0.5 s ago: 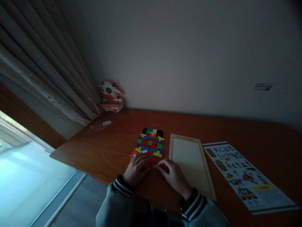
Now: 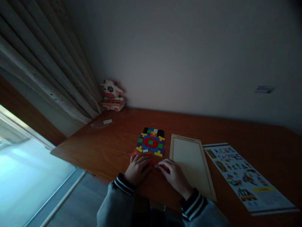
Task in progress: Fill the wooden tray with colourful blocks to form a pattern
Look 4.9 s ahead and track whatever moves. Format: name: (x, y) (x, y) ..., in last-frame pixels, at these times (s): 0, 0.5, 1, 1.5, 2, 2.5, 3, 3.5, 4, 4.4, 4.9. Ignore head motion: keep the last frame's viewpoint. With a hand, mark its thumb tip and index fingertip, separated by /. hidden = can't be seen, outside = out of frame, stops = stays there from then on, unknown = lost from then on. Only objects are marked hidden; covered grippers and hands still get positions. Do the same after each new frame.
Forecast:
orange and white block cluster: (155, 163) (157, 162) (169, 158) (186, 139) (183, 142) (184, 144) (185, 145) (184, 146) (183, 154) stops
left hand: (151, 167)/(154, 159) (151, 168)/(154, 161) (157, 163)/(161, 160) (181, 142)/(181, 137) (182, 141)/(180, 143) (181, 141)/(180, 144) (184, 144)/(182, 147) (185, 146)/(184, 150) (179, 144)/(179, 141) (182, 152)/(184, 151) (182, 154)/(184, 152)
right hand: (158, 167)/(156, 167) (160, 164)/(158, 164) (176, 157)/(172, 155) (192, 138)/(188, 137) (191, 142)/(187, 141) (188, 144)/(185, 143) (189, 144)/(186, 144) (186, 145)/(184, 146) (183, 152)/(183, 154) (187, 152)/(184, 152) (188, 149)/(186, 150)

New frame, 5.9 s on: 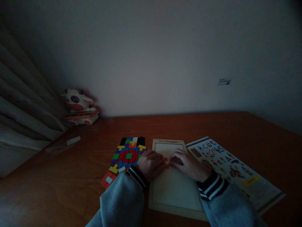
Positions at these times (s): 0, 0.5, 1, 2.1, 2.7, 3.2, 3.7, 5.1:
left hand: (166, 166)/(166, 162) (167, 167)/(169, 162) (166, 167)/(169, 165) (167, 168)/(170, 165) (167, 170)/(170, 166) (168, 170)/(170, 166) (161, 158)/(162, 158) (156, 157)/(158, 153)
right hand: (171, 163)/(171, 163) (174, 156)/(170, 153) (176, 163)/(171, 154) (174, 166)/(168, 158) (170, 167)/(166, 159) (171, 167)/(166, 154) (169, 166)/(166, 153) (169, 167)/(166, 157)

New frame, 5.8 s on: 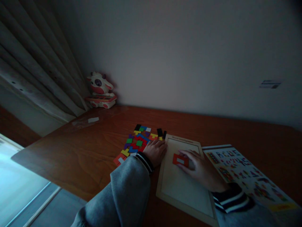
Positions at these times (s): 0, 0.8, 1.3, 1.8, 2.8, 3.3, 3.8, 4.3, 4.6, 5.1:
orange and white block cluster: (181, 161) (180, 160) (177, 161) (151, 141) (148, 145) stops
black bar block: (159, 132) (159, 132) (159, 132) (159, 132) (155, 131) (153, 129) (153, 128) (152, 127) stops
black bar block: (164, 134) (164, 134) (164, 134) (164, 134) (159, 134) (156, 131) (154, 131) (153, 131) stops
left hand: (166, 149)/(168, 146) (175, 166)/(181, 157) (175, 160)/(179, 162) (153, 142)/(156, 140) (139, 132)/(140, 132) (135, 133)/(138, 129) (135, 132)/(136, 130) (136, 134)/(139, 129) (136, 134)/(141, 131) (140, 132)/(143, 129)
right hand: (180, 164)/(179, 152) (181, 163)/(179, 150) (177, 164)/(175, 151) (180, 157)/(178, 152) (161, 135)/(162, 135) (157, 132)/(159, 129) (155, 134)/(157, 131) unknown

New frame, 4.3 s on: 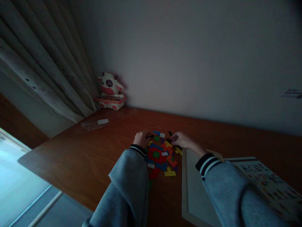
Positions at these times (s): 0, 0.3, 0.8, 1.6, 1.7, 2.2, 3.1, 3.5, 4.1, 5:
black bar block: (171, 134) (171, 134) (169, 135) (167, 136) (171, 135) (205, 163) (208, 170) (208, 172) (221, 166) (211, 172)
black bar block: (174, 139) (173, 140) (173, 138) (173, 136) (180, 136) (218, 168) (218, 174) (217, 177) (228, 171) (219, 174)
black bar block: (149, 136) (150, 136) (154, 135) (154, 136) (155, 136) (175, 143) (200, 183) (201, 180) (207, 179) (207, 178)
black bar block: (151, 137) (152, 137) (155, 135) (156, 137) (157, 136) (179, 154) (212, 182) (213, 182) (216, 182) (217, 184)
left hand: (149, 139)/(152, 134) (150, 139)/(154, 136) (154, 137)/(157, 134) (155, 138)/(159, 134) (155, 138)/(158, 134) (178, 147)/(178, 145) (202, 188)/(201, 185) (202, 184)/(201, 182) (205, 185)/(203, 182) (205, 184)/(204, 183)

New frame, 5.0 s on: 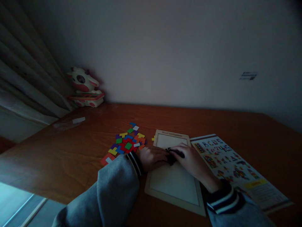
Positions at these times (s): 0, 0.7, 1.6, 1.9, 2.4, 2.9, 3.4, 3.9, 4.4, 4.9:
black bar block: (170, 151) (170, 155) (173, 157) (175, 157) (175, 158) (177, 154) (178, 158) stops
black bar block: (168, 158) (166, 154) (165, 150) stops
black bar block: (171, 160) (168, 158) (163, 155) (168, 157) (167, 157) (171, 161) (171, 160) stops
left hand: (167, 163)/(168, 162) (166, 160)/(167, 159) (164, 153)/(165, 151) (164, 157)/(166, 153) (163, 156)/(165, 155) (164, 160)/(167, 158) (162, 161)/(167, 157) (161, 158)/(166, 156) (162, 160)/(166, 157) (162, 161)/(167, 157)
right hand: (172, 152)/(168, 151) (172, 154)/(166, 148) (176, 159)/(170, 157) (174, 161)/(170, 159) (171, 162)/(169, 157) (176, 157)/(172, 152) (172, 162)/(170, 159) stops

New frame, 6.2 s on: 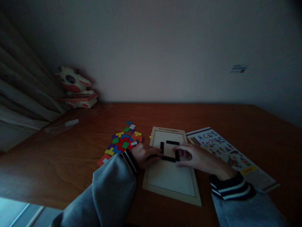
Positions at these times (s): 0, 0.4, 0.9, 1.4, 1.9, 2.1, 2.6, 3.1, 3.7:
right hand: (176, 164)/(172, 151) (175, 162)/(172, 154) (176, 162)/(172, 154) (179, 144)/(174, 142) (171, 162)/(169, 144) (171, 161)/(169, 144) (171, 162)/(169, 144) (168, 160)/(169, 142) (171, 161)/(170, 144)

